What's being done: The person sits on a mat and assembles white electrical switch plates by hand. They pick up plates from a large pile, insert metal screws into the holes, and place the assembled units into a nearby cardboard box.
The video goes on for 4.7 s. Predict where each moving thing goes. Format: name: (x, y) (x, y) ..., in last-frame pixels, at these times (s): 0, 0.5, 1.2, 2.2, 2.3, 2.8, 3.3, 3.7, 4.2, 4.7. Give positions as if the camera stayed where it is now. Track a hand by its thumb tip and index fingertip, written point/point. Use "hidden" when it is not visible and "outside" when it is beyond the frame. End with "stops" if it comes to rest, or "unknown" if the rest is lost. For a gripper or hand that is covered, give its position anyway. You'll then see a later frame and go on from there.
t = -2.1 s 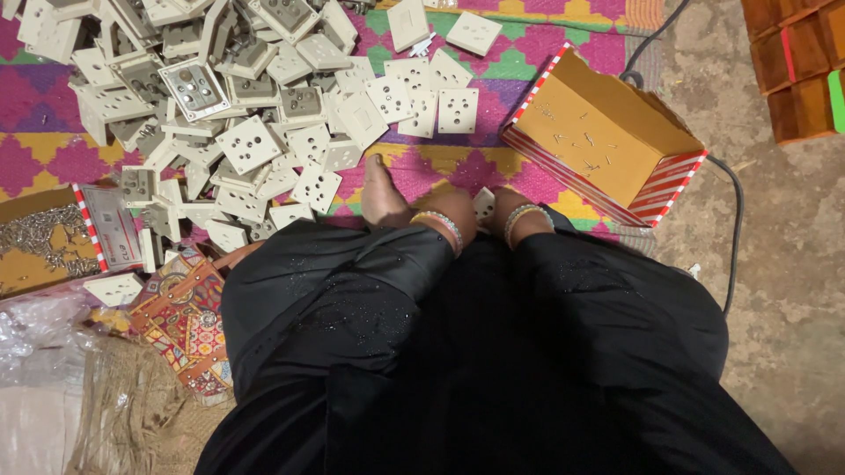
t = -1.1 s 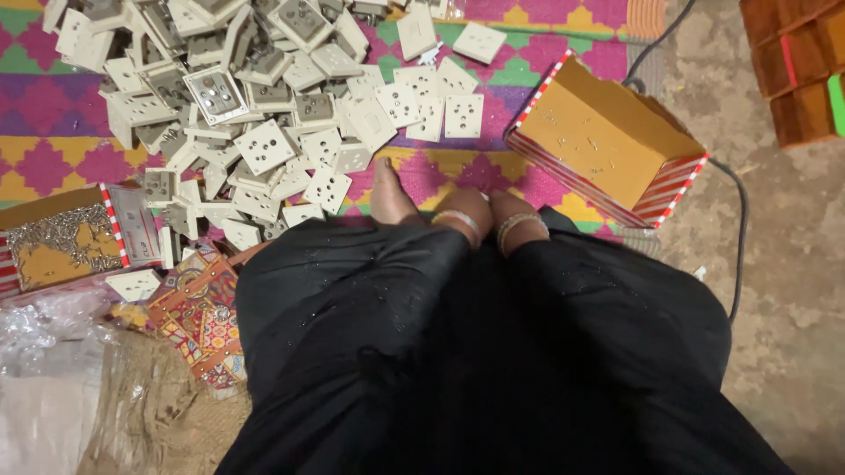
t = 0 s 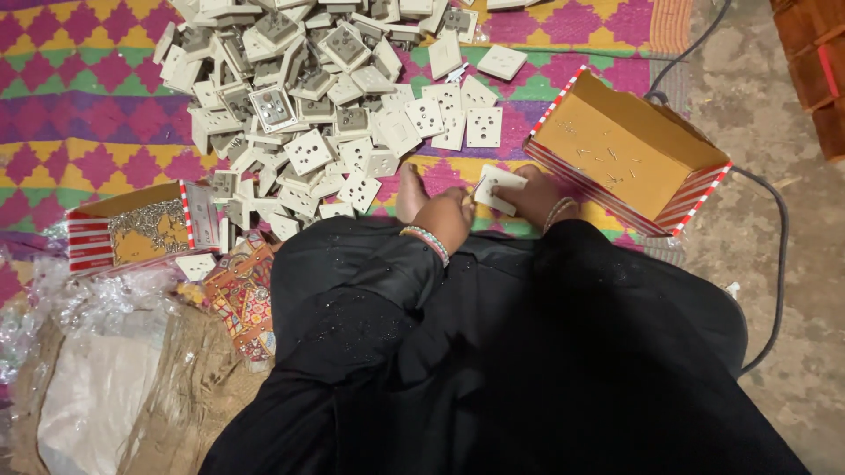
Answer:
white socket plate: (499, 189) (496, 203) (498, 215) (503, 212) (502, 203) (497, 200) (493, 198) (524, 165) (521, 147) (520, 157)
small yellow-handled screwdriver: (467, 198) hidden hidden hidden hidden hidden hidden (465, 193) (456, 166) (465, 171)
left hand: (469, 203)/(463, 197) (461, 214)/(464, 210) (474, 226)/(476, 220) (494, 216)/(494, 217) (490, 213)/(491, 216) (491, 208)/(491, 211) (489, 208)/(484, 206) (467, 194)/(465, 187) (459, 171)/(456, 169) (462, 184)/(454, 175)
right hand: (496, 194)/(511, 181) (497, 208)/(502, 189) (506, 220)/(516, 213) (506, 213)/(515, 210) (505, 211)/(515, 208) (504, 211)/(515, 208) (492, 207)/(507, 204) (522, 161)/(532, 159) (543, 136)/(528, 128) (521, 160)/(528, 140)

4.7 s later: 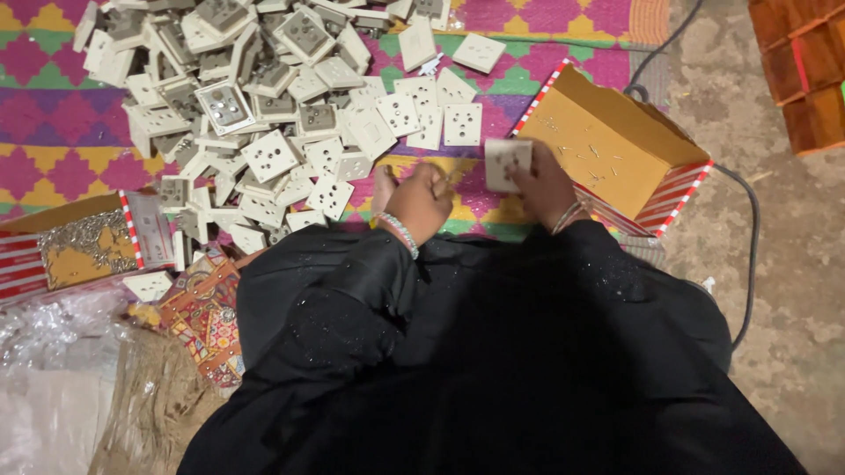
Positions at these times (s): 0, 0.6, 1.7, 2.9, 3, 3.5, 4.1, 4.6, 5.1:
white socket plate: (508, 165) (443, 163) stops
small yellow-handled screwdriver: (449, 182) (450, 161) (200, 215) (246, 162) (267, 160) (337, 165) (176, 206) (179, 202) (185, 198)
white socket plate: hidden hidden hidden (320, 159) (342, 162) (406, 172) (226, 200) (222, 183) (215, 186)
left hand: (447, 196)/(438, 186) (448, 173)/(449, 168) (201, 218)/(198, 208) (278, 164)/(276, 162) (300, 166)/(299, 163) (365, 171)/(367, 167) (196, 207)/(195, 207) (195, 199)/(197, 199) (246, 209)/(236, 218)
right hand: (510, 169)/(515, 146) (486, 192)/(496, 150) (488, 217)/(484, 196) (493, 226)/(493, 208) (489, 227)/(490, 208) (481, 217)/(480, 194) (490, 225)/(486, 206) (495, 224)/(491, 205) (496, 225)/(494, 205)

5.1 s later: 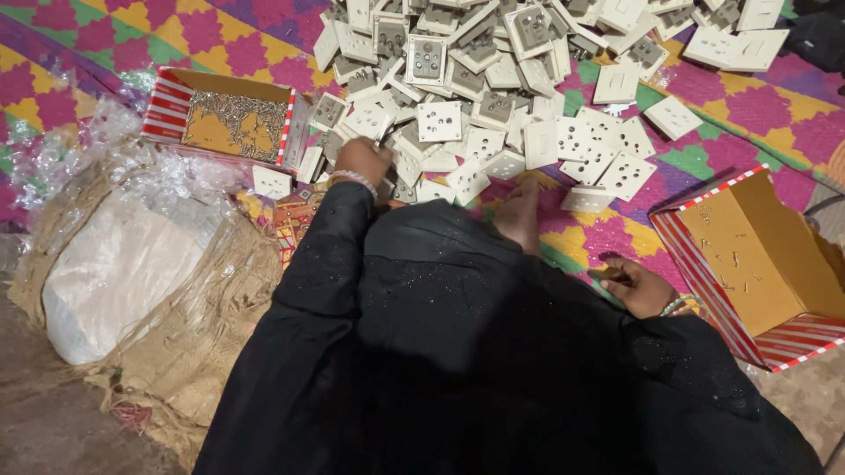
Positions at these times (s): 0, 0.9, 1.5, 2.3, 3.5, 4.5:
small yellow-handled screwdriver: (354, 115) (385, 118) hidden hidden hidden hidden
white socket plate: (405, 164) (440, 131) (629, 245) (626, 252) (609, 259) (607, 244)
left hand: (389, 150)/(374, 153) (408, 126)/(410, 122) (633, 220)/(625, 221) (616, 245)/(609, 236) (607, 268)/(597, 263) (612, 255)/(601, 257)
right hand: (604, 284)/(608, 264) (606, 282)/(606, 262) (642, 247)/(653, 223) (630, 265)/(651, 230) (599, 272)/(617, 259) (603, 261)/(625, 253)

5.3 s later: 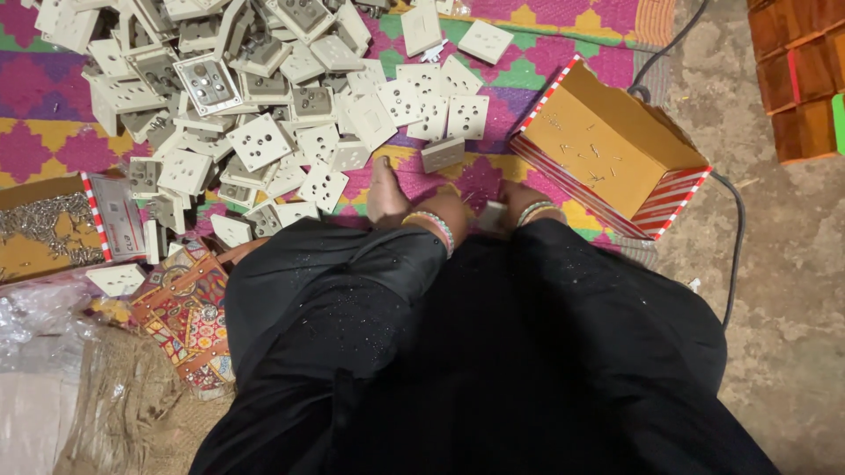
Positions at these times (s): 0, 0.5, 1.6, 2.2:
white socket plate: (491, 215) (485, 202) stops
left hand: (459, 209)/(457, 203) (466, 215)/(459, 209) (476, 220)/(466, 215) (480, 214)/(467, 204)

